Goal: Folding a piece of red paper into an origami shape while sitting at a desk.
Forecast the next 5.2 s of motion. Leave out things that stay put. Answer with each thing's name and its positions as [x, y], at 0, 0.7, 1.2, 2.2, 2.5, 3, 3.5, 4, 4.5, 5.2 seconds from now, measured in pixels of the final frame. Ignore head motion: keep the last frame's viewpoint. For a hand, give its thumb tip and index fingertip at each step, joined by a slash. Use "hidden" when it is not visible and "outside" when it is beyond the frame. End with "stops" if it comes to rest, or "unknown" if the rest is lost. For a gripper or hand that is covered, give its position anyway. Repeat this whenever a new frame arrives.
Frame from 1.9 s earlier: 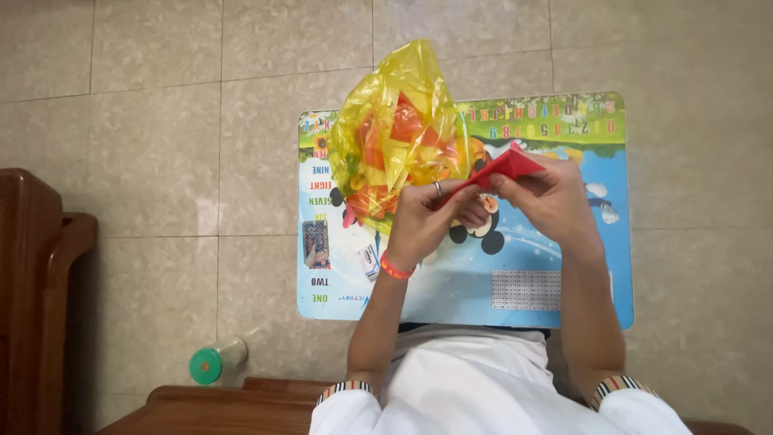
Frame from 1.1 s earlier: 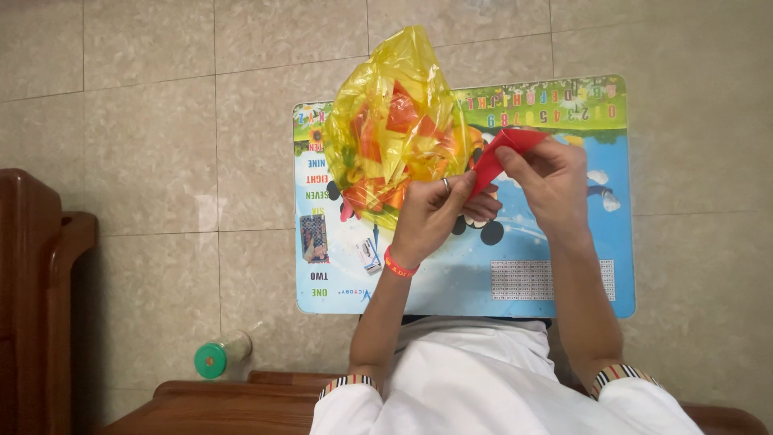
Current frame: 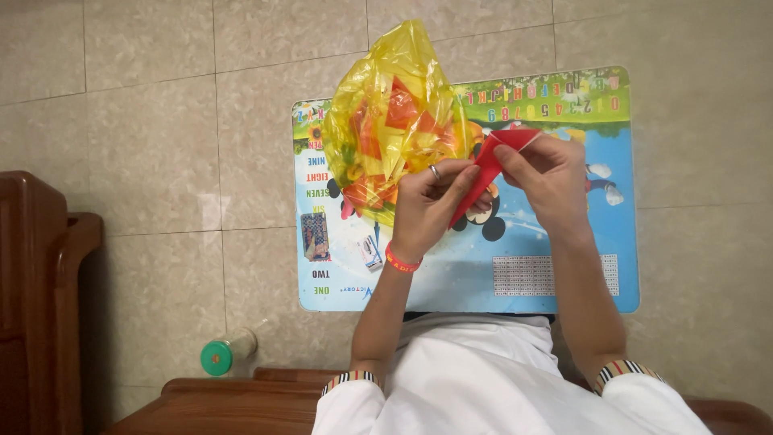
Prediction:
red origami paper: [489, 163] [500, 170] [497, 172] [492, 159] [494, 155] [495, 154] [498, 145] [494, 150] [490, 174] [490, 189]
left hand: [471, 174]/[481, 167] [486, 192]/[493, 180] [490, 192]/[494, 185] [503, 194]/[481, 141] [492, 176]/[482, 139] [471, 171]/[474, 149] [474, 172]/[484, 144] [478, 176]/[487, 146] [477, 184]/[488, 163] [475, 195]/[488, 185]
right hand: [502, 148]/[496, 145] [515, 147]/[504, 154] [511, 143]/[501, 144] [519, 151]/[516, 154] [525, 147]/[517, 152] [515, 148]/[510, 145] [499, 156]/[506, 149] [510, 144]/[509, 126] [502, 184]/[504, 159] [512, 194]/[518, 186]

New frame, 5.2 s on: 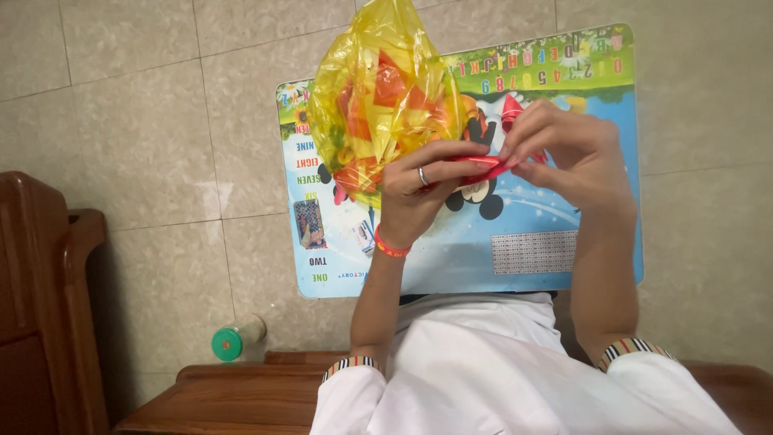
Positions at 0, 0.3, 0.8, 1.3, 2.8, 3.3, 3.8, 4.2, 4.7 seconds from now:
red origami paper: [484, 167] [498, 165] [486, 172] [466, 176] [490, 179] [468, 140] [477, 146] [484, 165] [483, 153]
left hand: [469, 173]/[482, 163] [487, 189]/[493, 167] [471, 175]/[471, 159] [469, 166]/[469, 158] [469, 172]/[476, 132] [457, 152]/[451, 124] [465, 154]/[464, 129] [470, 153]/[474, 133] [463, 158]/[458, 140]
right hand: [510, 171]/[515, 161] [506, 160]/[506, 151] [513, 155]/[502, 153] [496, 164]/[497, 147] [499, 146]/[494, 144] [481, 154]/[508, 98] [488, 147]/[483, 130] [489, 149]/[501, 139] [491, 156]/[495, 136]

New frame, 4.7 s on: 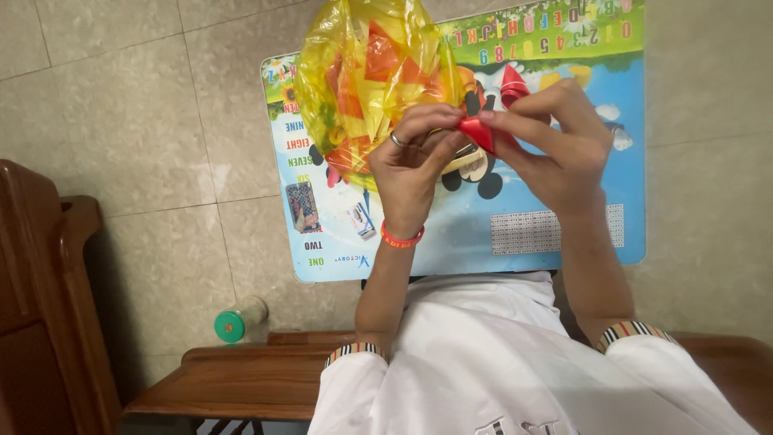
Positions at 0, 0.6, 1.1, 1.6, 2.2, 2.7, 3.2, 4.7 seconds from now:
red origami paper: [479, 133] [489, 113] [508, 116] [502, 126] [504, 132] [490, 130] [496, 126] [485, 140]
left hand: [458, 138]/[453, 119] [454, 131]/[461, 103] [474, 136]/[484, 107] [472, 142]/[480, 112] [481, 150]/[480, 132] [458, 136]/[459, 116] [458, 132]/[458, 118] [476, 157]/[473, 130]
right hand: [488, 136]/[492, 115] [521, 104]/[527, 97] [516, 108]/[513, 78] [522, 112]/[517, 99] [518, 115]/[513, 99] [517, 116]/[519, 93] [519, 123]/[535, 91] [502, 130]/[505, 117]

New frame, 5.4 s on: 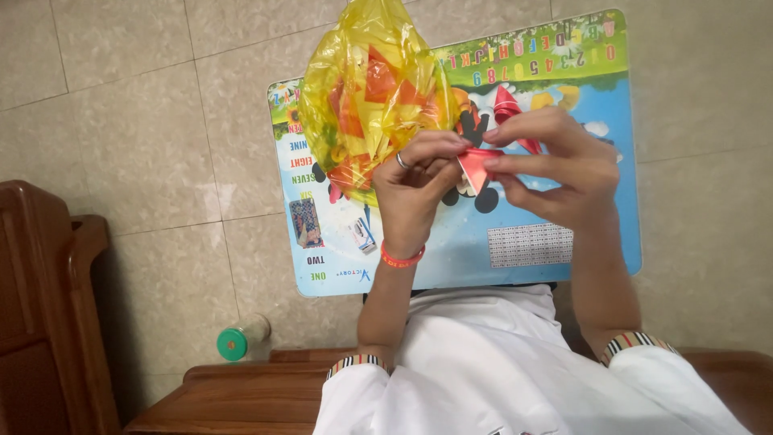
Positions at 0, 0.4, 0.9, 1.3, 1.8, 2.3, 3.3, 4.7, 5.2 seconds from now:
red origami paper: [478, 166] [484, 165] [511, 179] [524, 192] [529, 196] [482, 180] [491, 150] [454, 173] [446, 173]
small cream stapler: [456, 182] [456, 182] [456, 182] [456, 182] [456, 182] [456, 182] [456, 182] [456, 182] [490, 171]
left hand: [459, 163]/[457, 146] [453, 156]/[452, 142] [466, 165]/[467, 154] [481, 199]/[471, 178] [478, 204]/[469, 135] [462, 173]/[467, 159] [474, 162]/[468, 138] [442, 178]/[429, 162] [427, 168]/[416, 156]
right hand: [496, 173]/[490, 159] [501, 172]/[493, 156] [487, 168]/[507, 143] [491, 188]/[500, 166] [497, 195]/[498, 169] [488, 170]/[494, 164] [493, 171]/[503, 151] [479, 181]/[475, 153] [469, 189]/[457, 155]

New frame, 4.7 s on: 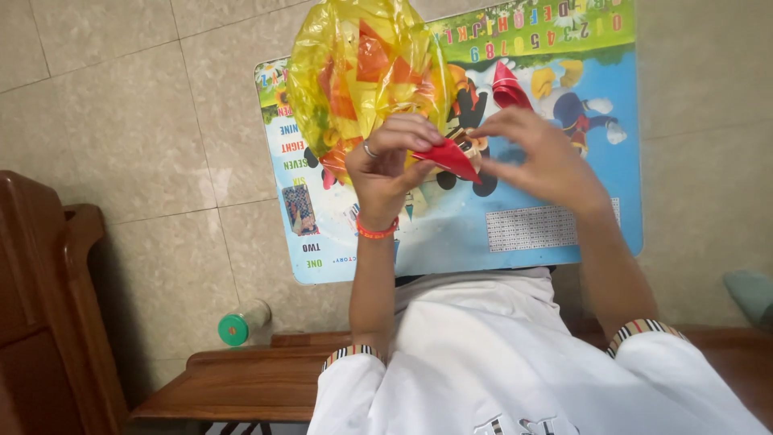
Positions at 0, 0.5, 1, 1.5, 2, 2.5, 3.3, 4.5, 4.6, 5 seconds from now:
red origami paper: [449, 158] [441, 158] [448, 160] [462, 170] [476, 175] [472, 184] [472, 151] [477, 171] [478, 172] [455, 158]
small cream stapler: [476, 145] [503, 132] [532, 119] [494, 154] [492, 155] [492, 167] [494, 165] [490, 174] [488, 177] [472, 177]
left hand: [437, 164]/[422, 147] [421, 154]/[409, 141] [432, 157]/[421, 142] [450, 170]/[441, 153] [468, 170]/[466, 146] [469, 174]/[465, 150] [481, 184]/[487, 123] [500, 183]/[498, 143] [496, 185]/[497, 143] [448, 160]/[475, 158]
right hand: [477, 165]/[472, 136] [467, 173]/[453, 138] [560, 100]/[520, 86] [508, 142]/[483, 123] [502, 148]/[482, 134] [508, 165]/[474, 142] [479, 166]/[519, 145] [503, 184]/[512, 160] [502, 188]/[512, 167] [471, 179]/[481, 142]

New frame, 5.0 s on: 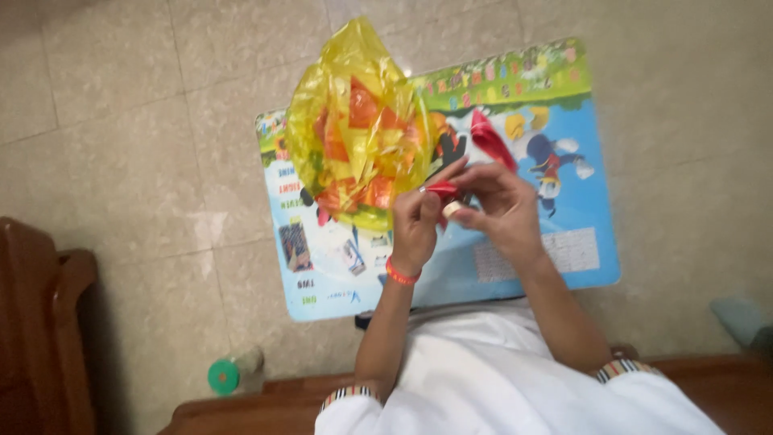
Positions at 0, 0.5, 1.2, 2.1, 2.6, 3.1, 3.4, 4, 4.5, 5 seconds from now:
red origami paper: [441, 193] [440, 200] [442, 182] [453, 156] [457, 161] [473, 166] [472, 167] [484, 152] [477, 153] [475, 152]
folded red paper cone: [489, 139] [489, 139] [489, 139] [498, 142] [501, 160] [495, 168] [493, 168] [494, 165] [485, 180] [477, 184]
small cream stapler: [455, 209] [484, 211] [475, 194] [485, 196] stops
left hand: [434, 195]/[459, 193] [425, 160]/[447, 174] [423, 151]/[440, 152] [420, 153]/[424, 142] [430, 159]/[434, 146] [460, 166]/[458, 143] [460, 167]/[464, 148] [491, 186]/[474, 139] [482, 180]/[456, 129] [472, 173]/[457, 130]
right hand: [456, 212]/[463, 179] [487, 199]/[483, 191] [468, 203]/[474, 185] [508, 147]/[505, 134] [495, 155]/[498, 146] [485, 169]/[484, 152] [480, 169]/[489, 155] [488, 155]/[488, 135] [487, 171]/[480, 120] [485, 161]/[479, 130]

